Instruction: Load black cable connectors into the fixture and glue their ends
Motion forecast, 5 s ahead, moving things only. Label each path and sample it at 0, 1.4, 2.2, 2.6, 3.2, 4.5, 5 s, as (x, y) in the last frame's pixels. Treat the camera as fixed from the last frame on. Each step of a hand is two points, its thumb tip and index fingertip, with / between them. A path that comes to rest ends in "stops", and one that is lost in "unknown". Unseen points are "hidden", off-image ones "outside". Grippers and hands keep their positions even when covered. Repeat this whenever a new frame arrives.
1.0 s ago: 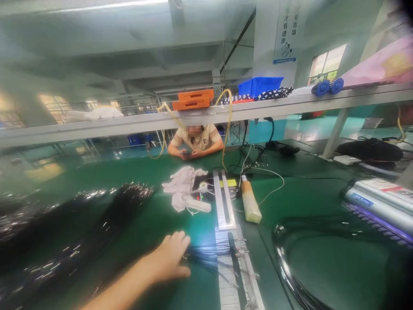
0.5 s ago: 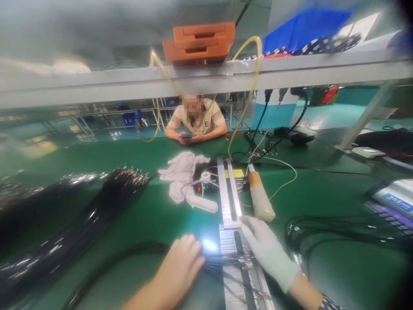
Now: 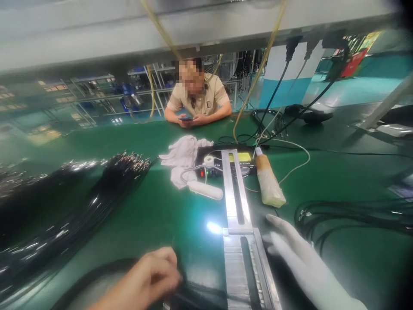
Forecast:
bundle of black cables with connectors: (113, 269) (146, 251) (144, 256) (146, 253) (132, 259) stops
left hand: (175, 278)/(173, 291) (216, 245)/(229, 243) (216, 299)/(222, 306) (250, 291)/(251, 287) (212, 269)/(221, 266) (203, 262)/(223, 250) (194, 293)/(194, 307)
right hand: (267, 232)/(260, 219) (267, 239)/(255, 230) (269, 257)/(255, 247) (261, 279)/(257, 285) (262, 263)/(251, 252) (275, 263)/(249, 244) (272, 260)/(251, 245)

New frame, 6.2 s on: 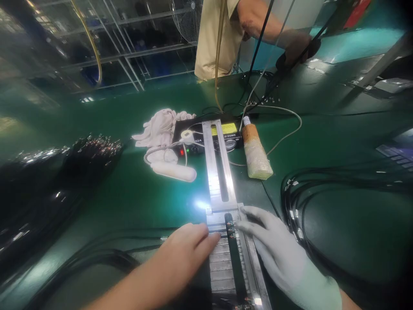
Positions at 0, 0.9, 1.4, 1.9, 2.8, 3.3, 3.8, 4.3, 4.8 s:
left hand: (201, 243)/(215, 236) (204, 282)/(201, 292) (199, 251)/(211, 242) (204, 250)/(213, 242) (202, 301)/(203, 308) outside outside (173, 308)/(184, 301) (191, 268)/(202, 261)
right hand: (258, 236)/(237, 224) (261, 245)/(235, 234) (258, 242)/(238, 224) (264, 255)/(236, 235) (264, 254)/(236, 242) (262, 250)/(239, 239) (249, 298)/(241, 298) (235, 287)/(235, 295) (255, 273)/(256, 282)

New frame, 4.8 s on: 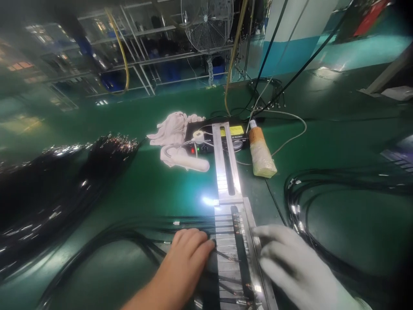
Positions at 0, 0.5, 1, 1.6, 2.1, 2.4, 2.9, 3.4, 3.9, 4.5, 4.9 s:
left hand: (200, 249)/(209, 246) (209, 244)/(220, 237) (206, 242)/(220, 236) (213, 275)/(211, 282) (209, 248)/(222, 245) (216, 251)/(225, 245) (209, 276)/(223, 259) (198, 268)/(218, 254) (202, 259)/(221, 251) (200, 285)/(214, 269) (186, 289)/(195, 292)
right hand: (257, 256)/(259, 265) (258, 233)/(257, 244) (271, 247)/(243, 232) (270, 244)/(246, 231) (268, 244)/(246, 231) (268, 244)/(246, 232) (268, 247)/(246, 232) (266, 246)/(247, 234) (266, 245)/(248, 234) (265, 246)/(249, 235) (265, 248)/(251, 237)

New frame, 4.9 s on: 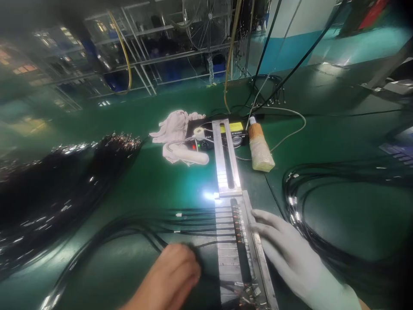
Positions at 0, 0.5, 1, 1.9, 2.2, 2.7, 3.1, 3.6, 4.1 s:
left hand: (188, 273)/(196, 276) (200, 265)/(212, 261) (204, 258)/(221, 247) (233, 279)/(237, 285) (219, 275)/(222, 283) (205, 272)/(218, 263) (194, 264)/(217, 257) (186, 260)/(215, 251) (198, 271)/(220, 255)
right hand: (262, 237)/(248, 227) (262, 237)/(249, 227) (261, 236)/(248, 227) (263, 272)/(254, 268) (257, 271)/(260, 283) (258, 258)/(248, 239) (257, 242)/(250, 228) stops

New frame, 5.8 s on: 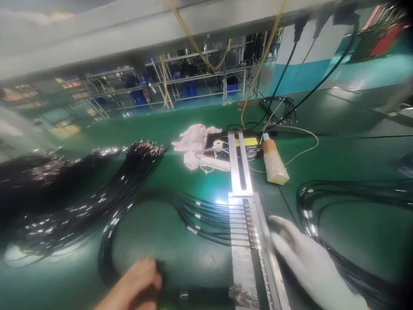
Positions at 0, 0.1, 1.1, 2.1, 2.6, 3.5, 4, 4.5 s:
bundle of black cables with connectors: hidden (118, 224) (135, 203) stops
right hand: (270, 231)/(265, 222) (270, 230)/(265, 222) (271, 234)/(263, 228) (275, 259)/(257, 249) (284, 263)/(260, 249) (285, 261)/(261, 247) (283, 257)/(260, 244) (284, 258)/(261, 246)

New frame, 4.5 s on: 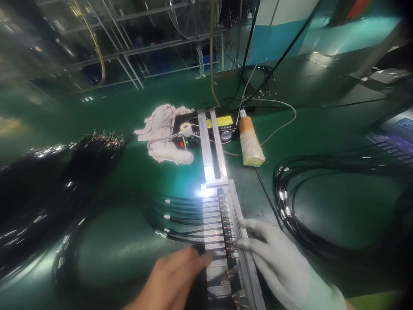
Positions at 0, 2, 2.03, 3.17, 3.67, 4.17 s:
right hand: (257, 248)/(234, 242) (256, 248)/(236, 242) (256, 248)/(236, 242) (265, 267)/(241, 260) stops

